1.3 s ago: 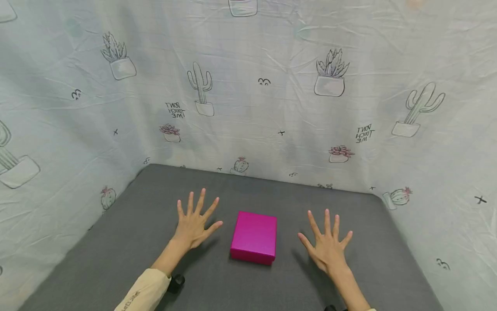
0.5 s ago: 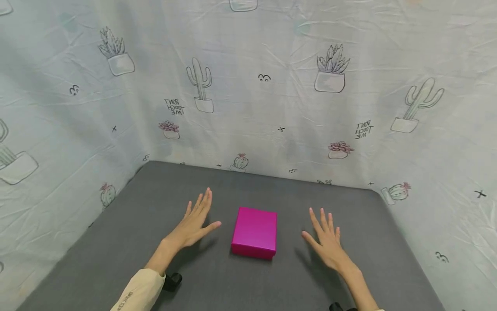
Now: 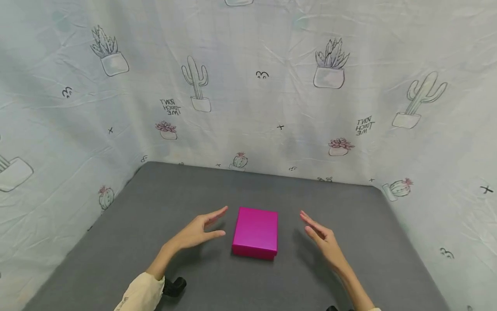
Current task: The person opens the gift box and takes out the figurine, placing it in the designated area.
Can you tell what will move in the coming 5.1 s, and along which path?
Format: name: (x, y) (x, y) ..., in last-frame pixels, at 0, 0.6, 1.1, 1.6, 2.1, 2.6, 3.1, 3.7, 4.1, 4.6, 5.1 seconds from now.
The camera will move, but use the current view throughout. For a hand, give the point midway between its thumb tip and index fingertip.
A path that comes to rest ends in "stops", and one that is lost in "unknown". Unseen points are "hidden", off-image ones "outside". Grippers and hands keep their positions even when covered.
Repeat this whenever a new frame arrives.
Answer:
magenta gift box lid: (256, 230) (257, 229) (256, 230) (258, 227) (259, 221) (252, 215) (224, 214) (192, 219) (193, 220) (188, 220) (189, 215)
left hand: (222, 221) (233, 230) (235, 235) (237, 231) (237, 226) (229, 219) (201, 222) (169, 229) (170, 232) (164, 230) (162, 227)
right hand: (302, 225) (277, 234) (273, 236) (274, 234) (276, 225) (269, 219) (242, 218) (206, 217) (205, 210) (204, 211) (210, 211)

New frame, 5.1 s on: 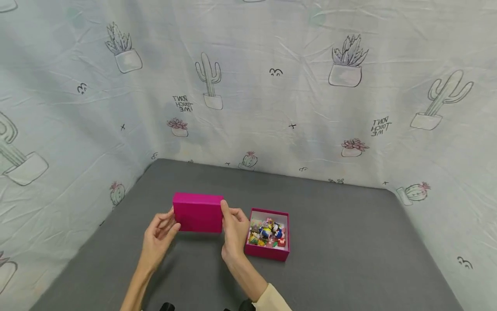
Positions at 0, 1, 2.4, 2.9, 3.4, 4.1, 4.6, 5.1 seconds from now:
magenta gift box lid: (199, 213) (194, 220) (185, 220) (186, 221) (188, 226) stops
left hand: (172, 224) (168, 232) (157, 236) (158, 240) (152, 236) (186, 221) (217, 227) (244, 243)
right hand: (220, 210) (207, 222) (195, 231) (196, 234) (200, 228) (236, 228) (269, 227) (287, 233)

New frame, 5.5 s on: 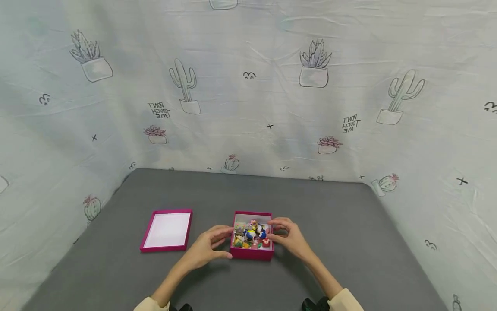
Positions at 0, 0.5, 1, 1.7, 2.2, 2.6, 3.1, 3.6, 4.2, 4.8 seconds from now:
black, white and blue figurine: (261, 232) (261, 232) (261, 232) (262, 230) (263, 228) (267, 218) (294, 217) (298, 220) (291, 221) (290, 222)
right hand: (265, 232) (262, 230) (259, 231) (256, 234) (255, 231) (261, 220) (287, 220) (293, 222) (286, 223) (287, 224)

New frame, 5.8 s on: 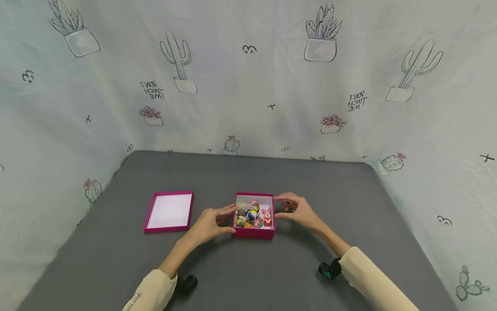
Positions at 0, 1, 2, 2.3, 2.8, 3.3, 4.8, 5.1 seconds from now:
yellow and blue figurine: (252, 214) (252, 214) (254, 212) (260, 206) (271, 201) (290, 199) (315, 204) (312, 202)
right hand: (274, 209) (263, 209) (252, 215) (257, 210) (267, 202) (287, 200) (313, 203) (310, 202)

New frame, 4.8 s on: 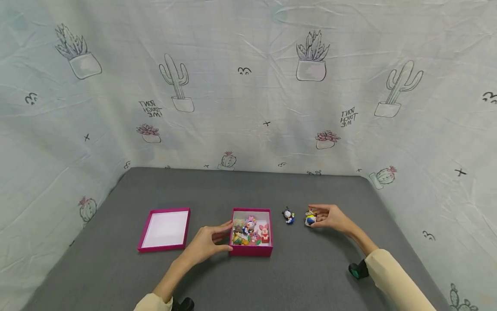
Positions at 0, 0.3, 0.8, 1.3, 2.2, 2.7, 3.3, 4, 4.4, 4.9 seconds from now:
right hand: (309, 217) (307, 217) (305, 214) (305, 214) (314, 205) (301, 214) (283, 231) (262, 231) (260, 238) (260, 241)

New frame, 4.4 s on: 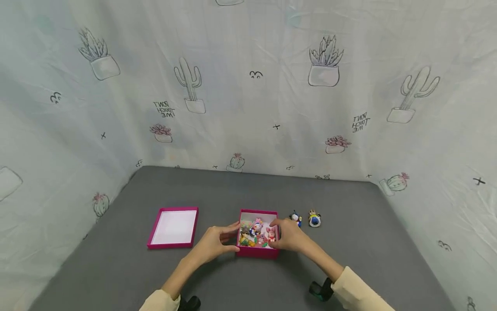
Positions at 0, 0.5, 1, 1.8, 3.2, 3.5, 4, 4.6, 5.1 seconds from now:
pink and red rabbit figurine: (271, 235) (271, 235) (270, 235) (280, 224) (335, 216) (333, 217) stops
right hand: (268, 240) (268, 242) (267, 243) (276, 227) (331, 219) (329, 220) (325, 220) (328, 220) (325, 204)

